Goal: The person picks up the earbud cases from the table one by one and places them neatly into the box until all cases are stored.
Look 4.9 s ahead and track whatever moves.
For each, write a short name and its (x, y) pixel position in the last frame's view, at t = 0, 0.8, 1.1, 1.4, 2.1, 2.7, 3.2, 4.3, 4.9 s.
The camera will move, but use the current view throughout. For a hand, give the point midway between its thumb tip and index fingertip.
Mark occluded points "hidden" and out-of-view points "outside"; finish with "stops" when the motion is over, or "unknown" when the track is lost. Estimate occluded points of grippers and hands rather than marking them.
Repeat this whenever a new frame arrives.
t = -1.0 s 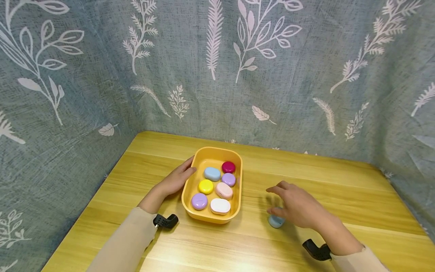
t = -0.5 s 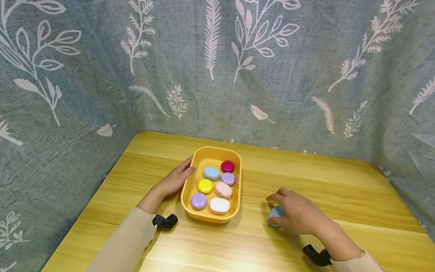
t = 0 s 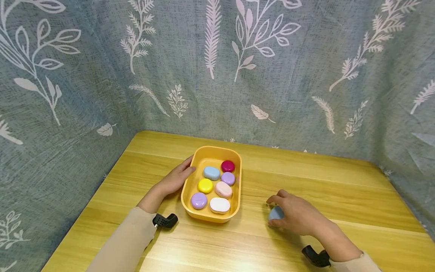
light blue oval earbud case: (277, 215) (275, 211) (273, 207) (271, 201) (263, 190) (256, 180) (251, 175) (236, 164) (230, 163)
right hand: (269, 212) (269, 208) (269, 203) (267, 200) (261, 188) (255, 180) (250, 174) (237, 163) (230, 162)

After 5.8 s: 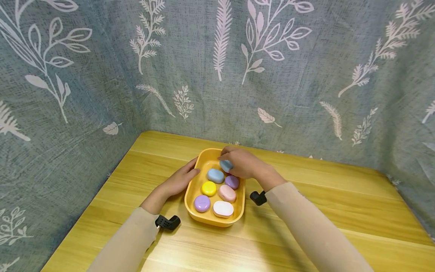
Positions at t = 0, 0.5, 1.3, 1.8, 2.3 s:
light blue oval earbud case: (226, 165) (224, 166) (220, 165) stops

